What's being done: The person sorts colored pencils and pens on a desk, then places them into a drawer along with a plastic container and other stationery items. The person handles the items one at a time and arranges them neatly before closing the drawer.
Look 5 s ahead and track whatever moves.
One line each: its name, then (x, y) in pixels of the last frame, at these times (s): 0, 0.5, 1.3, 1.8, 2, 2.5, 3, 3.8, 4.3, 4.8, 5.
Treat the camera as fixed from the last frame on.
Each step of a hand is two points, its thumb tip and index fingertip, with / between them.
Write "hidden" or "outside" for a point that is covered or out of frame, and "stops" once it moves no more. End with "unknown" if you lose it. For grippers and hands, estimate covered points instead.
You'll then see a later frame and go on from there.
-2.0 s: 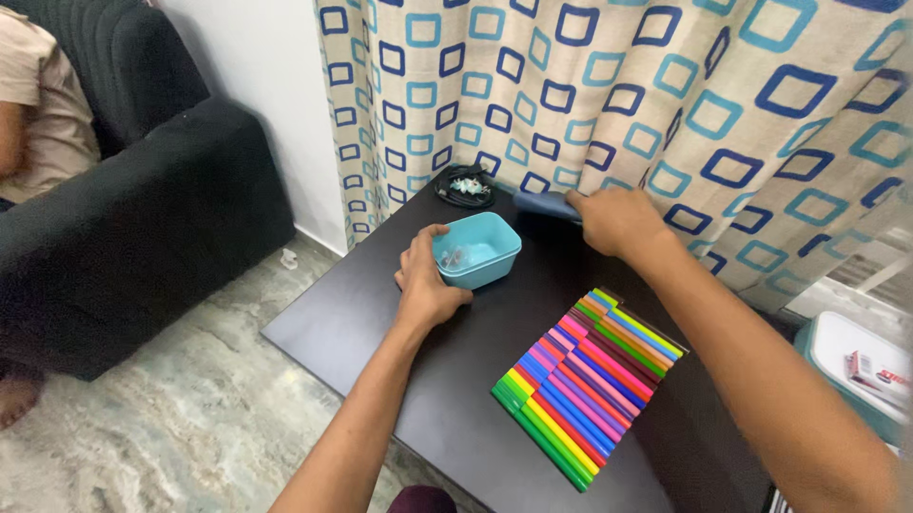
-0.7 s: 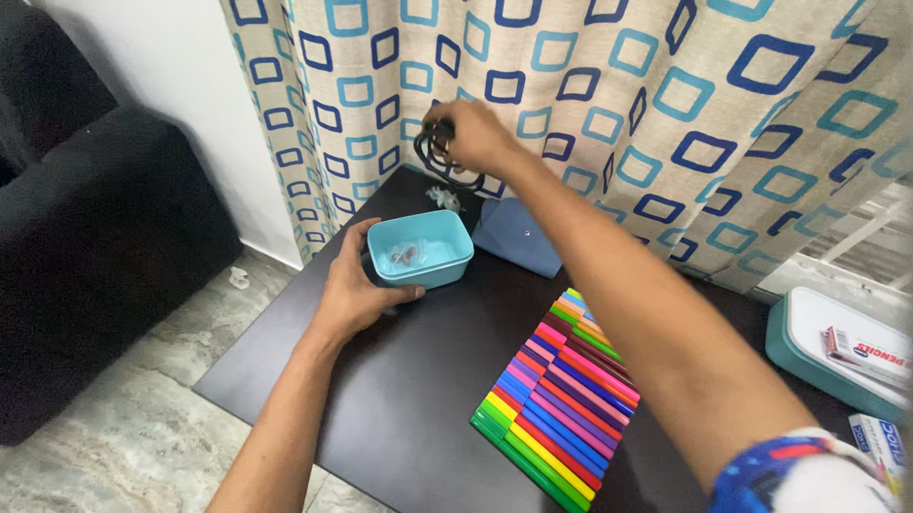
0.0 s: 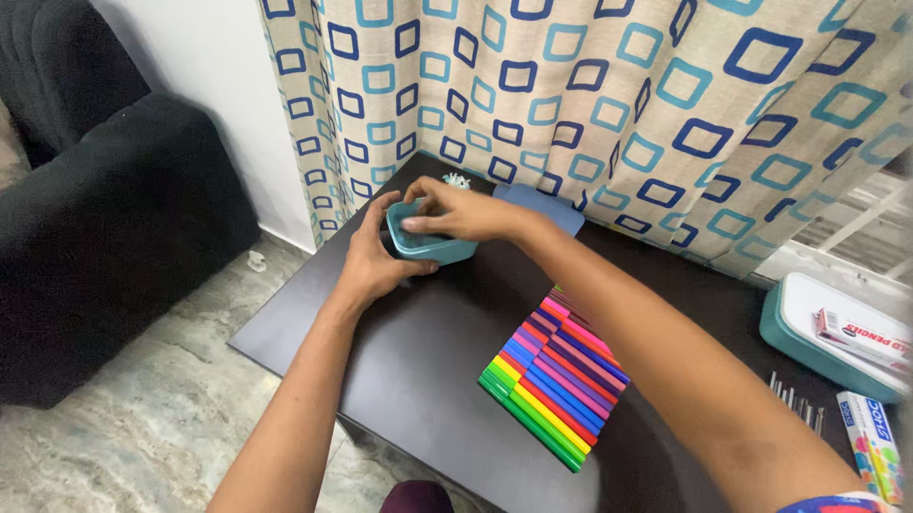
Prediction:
open teal plastic container: (428, 237) (439, 232) (435, 237) (542, 254) (633, 289) (730, 359) (724, 372) (713, 362) (746, 405) stops
coiled black cable: (419, 234) (435, 234) (435, 234) (560, 272) (655, 308) (760, 371) (738, 385) (718, 374) (760, 412) (753, 403) (753, 403)
small white and blue trinket: (456, 181) (457, 182) (430, 222) (615, 324) (738, 366) (774, 411) (797, 442) (807, 457) (813, 468) (786, 441) (786, 441)
left hand: (434, 271)/(397, 195) (434, 270)/(403, 199) (445, 271)/(411, 205) (577, 326)/(527, 242) (685, 378)/(638, 284) (654, 455)/(621, 336) (639, 432)/(591, 330) (747, 437)/(726, 402) (827, 505)/(829, 486) outside outside
right hand: (412, 232)/(413, 208) (477, 184)/(454, 171) (441, 232)/(428, 225) (578, 322)/(573, 252) (687, 378)/(670, 303) (809, 442)/(792, 406) (854, 461)/(804, 418) (790, 436)/(791, 382) outside outside outside

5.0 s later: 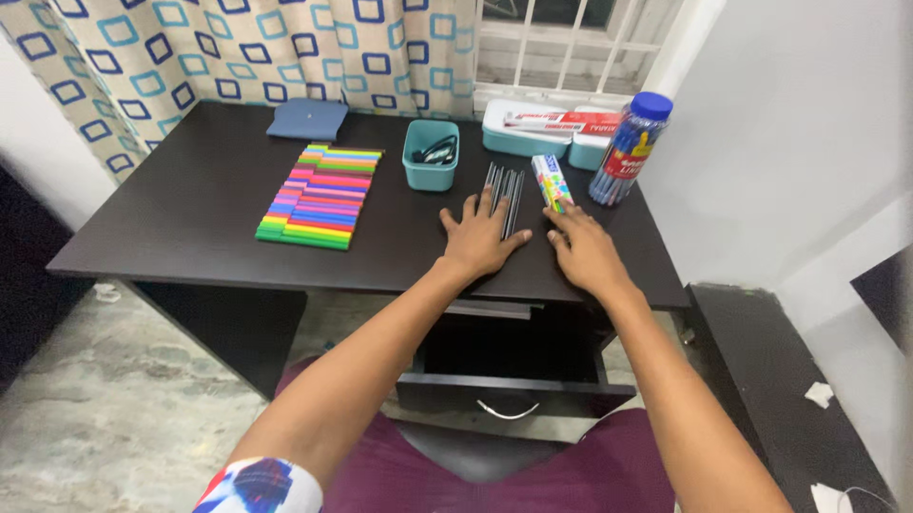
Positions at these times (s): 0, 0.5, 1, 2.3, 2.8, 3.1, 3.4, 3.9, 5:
open teal plastic container: (431, 154) (431, 154) (431, 154) (431, 154) (414, 145) (422, 135) (408, 136) (404, 150) (404, 150)
coiled black cable: (434, 151) (434, 151) (434, 151) (434, 151) (432, 138) (431, 132) (423, 136) (413, 142) (413, 142)
pen jar with blue lid: (629, 150) (629, 150) (629, 150) (623, 158) (555, 106) (480, 120) (448, 136) (460, 137) (460, 137)
left hand: (528, 237)/(501, 198) (492, 219)/(466, 188) (426, 212)/(415, 191) (518, 138)/(516, 108) (439, 159)/(439, 132) (437, 154)/(426, 114) (416, 113)/(412, 98) (524, 196)/(527, 191) (565, 163)/(568, 133)
right hand: (551, 235)/(547, 210) (526, 232)/(532, 206) (479, 215)/(495, 196) (604, 156)/(667, 88) (533, 93)/(589, 21) (460, 111)/(494, 45) (443, 120)/(479, 57) (571, 150)/(599, 104) (591, 164)/(637, 82)

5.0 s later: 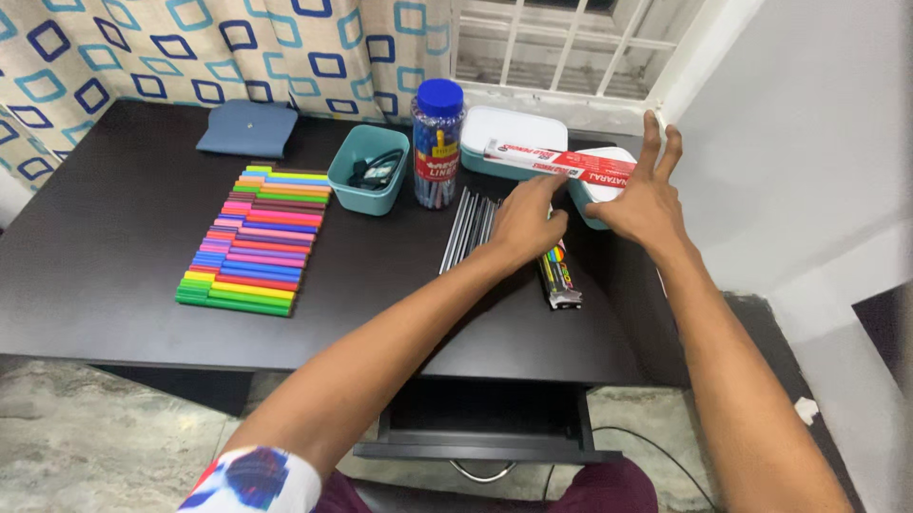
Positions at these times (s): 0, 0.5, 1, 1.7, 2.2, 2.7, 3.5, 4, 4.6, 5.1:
small teal box with white lid: (603, 187) (618, 235) (643, 291) (668, 508) (560, 491) (457, 439) (446, 392) (442, 385) (437, 375) (429, 387)
red and white pencil box: (561, 164) (565, 167) (558, 211) (561, 199) stops
left hand: (557, 214)/(563, 176) (573, 213)/(565, 178) (581, 256)/(584, 234) (480, 469)/(496, 459) (449, 477)/(435, 463) (434, 444)/(421, 423) (446, 401)/(435, 369) (437, 393)/(421, 363) (434, 396)/(423, 354) (446, 448)/(425, 421)
right hand: (591, 213)/(653, 115) (604, 268)/(664, 183) (630, 323)/(694, 245) outside/(692, 475) outside/(570, 465) (466, 482)/(463, 420) (443, 427)/(461, 374) (450, 424)/(457, 368) (464, 403)/(457, 366) (488, 437)/(472, 420)

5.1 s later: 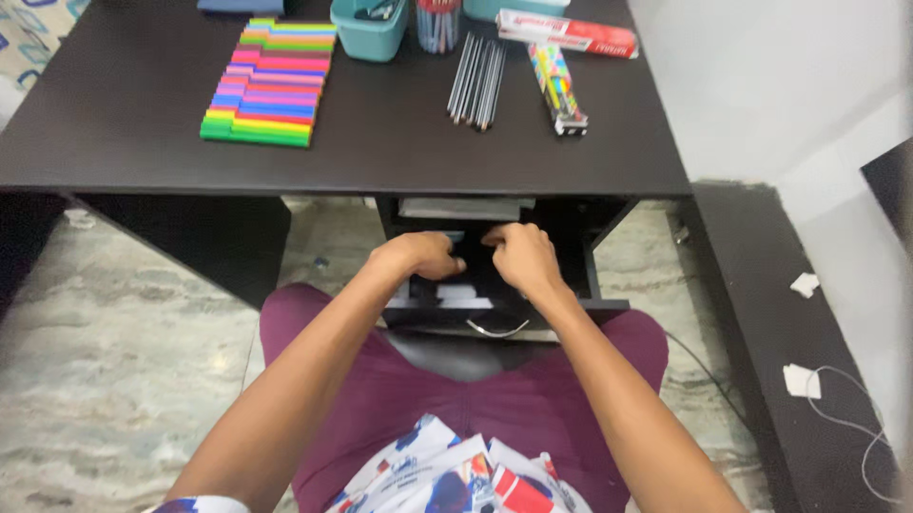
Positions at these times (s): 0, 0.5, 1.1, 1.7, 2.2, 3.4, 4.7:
large teal box with white lid: (511, 7) (511, 7) (511, 7) outside outside outside (574, 214)
left hand: (464, 264)/(443, 253) (536, 96)/(527, 83) outside outside (395, 9)/outside outside (520, 192)/(518, 223)
right hand: (501, 245)/(485, 237) (630, 104)/(610, 100) outside outside outside (547, 3)/outside (628, 215)/(624, 202)

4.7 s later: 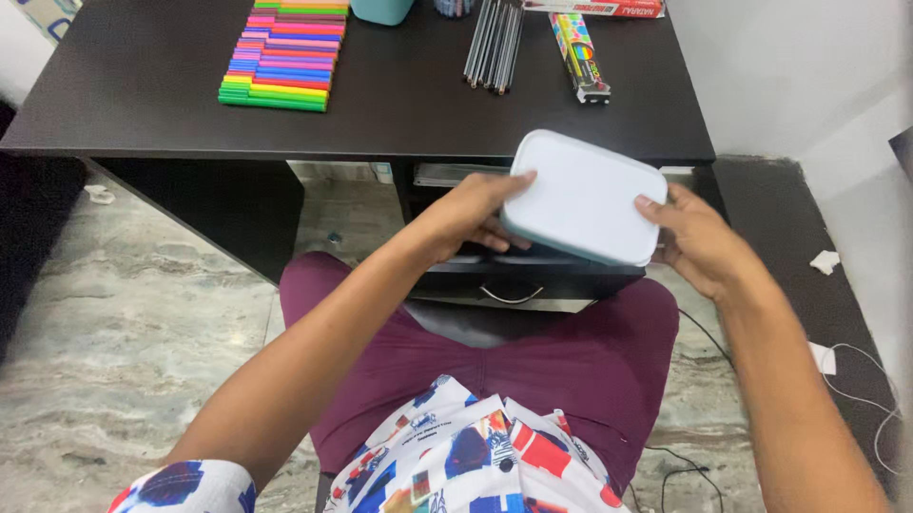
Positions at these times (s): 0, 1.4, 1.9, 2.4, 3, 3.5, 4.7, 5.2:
open teal plastic container: (381, 10) (381, 10) (381, 10) (381, 10) (381, 10) (381, 10) outside (410, 11)
coiled black cable: outside outside outside outside outside outside outside (413, 2)
small white and blue trinket: (388, 13) (388, 13) (388, 13) (388, 13) (388, 13) (388, 13) (381, 8) (426, 23)
large teal box with white lid: (583, 200) (533, 230) (523, 215) hidden hidden hidden hidden hidden
left hand: (530, 175)/(527, 207) (507, 230)/(487, 238) (504, 229)/(492, 220) (507, 240)/(500, 209) (512, 196)/(518, 210) (416, 50)/(422, 54) (336, 45)/outside (414, 78)/outside
right hand: (637, 198)/(634, 187) (537, 242)/(567, 230) (542, 212)/(583, 213) (550, 212)/(562, 223) (521, 207)/(523, 226) (554, 54)/(548, 61) (368, 13)/outside (429, 40)/(431, 18)

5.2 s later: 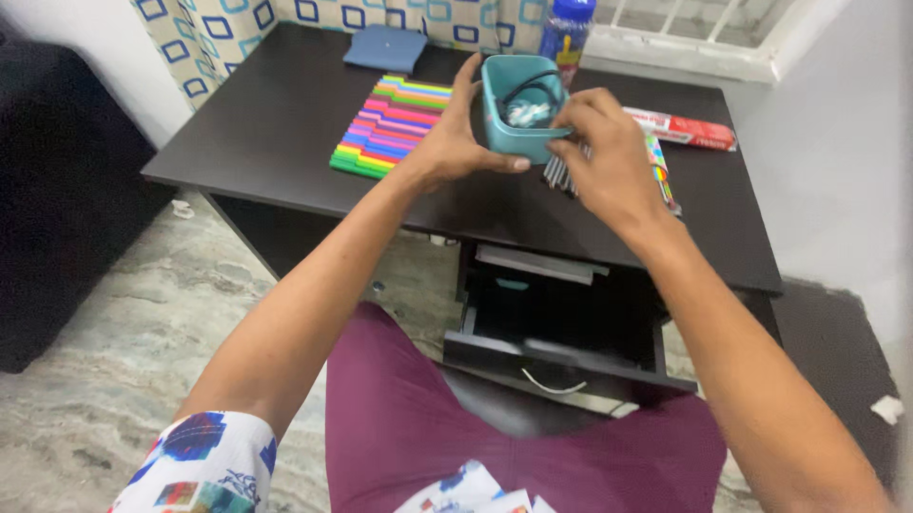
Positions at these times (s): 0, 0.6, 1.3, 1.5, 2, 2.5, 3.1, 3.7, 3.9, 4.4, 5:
open teal plastic container: (524, 108) (628, 283) (603, 339) (609, 338) (604, 322) (615, 328) (653, 292) (634, 271) stops
coiled black cable: (529, 103) (641, 297) (620, 315) (616, 318) (609, 324) hidden hidden hidden hidden hidden hidden
small white and blue trinket: (526, 113) (639, 301) hidden hidden hidden hidden hidden hidden hidden hidden hidden
left hand: (524, 171)/(477, 54) (605, 357)/(606, 225) (595, 368)/(587, 319) (601, 354)/(579, 313) (581, 338)/(573, 319) (598, 325)/(580, 310) (646, 291)/(622, 286) (614, 283)/(599, 275) (613, 329)/(604, 314) (427, 123)/(418, 108) (388, 147)/(328, 107)
right hand: (552, 147)/(558, 130) (673, 307)/(675, 262) (632, 340)/(639, 330) (642, 327)/(641, 335) (602, 344)/(615, 333) (603, 360)/(625, 350) (667, 321)/(681, 305) (662, 307)/(678, 275) (640, 305)/(644, 302) (541, 164)/(540, 160) (413, 115)/(434, 93)

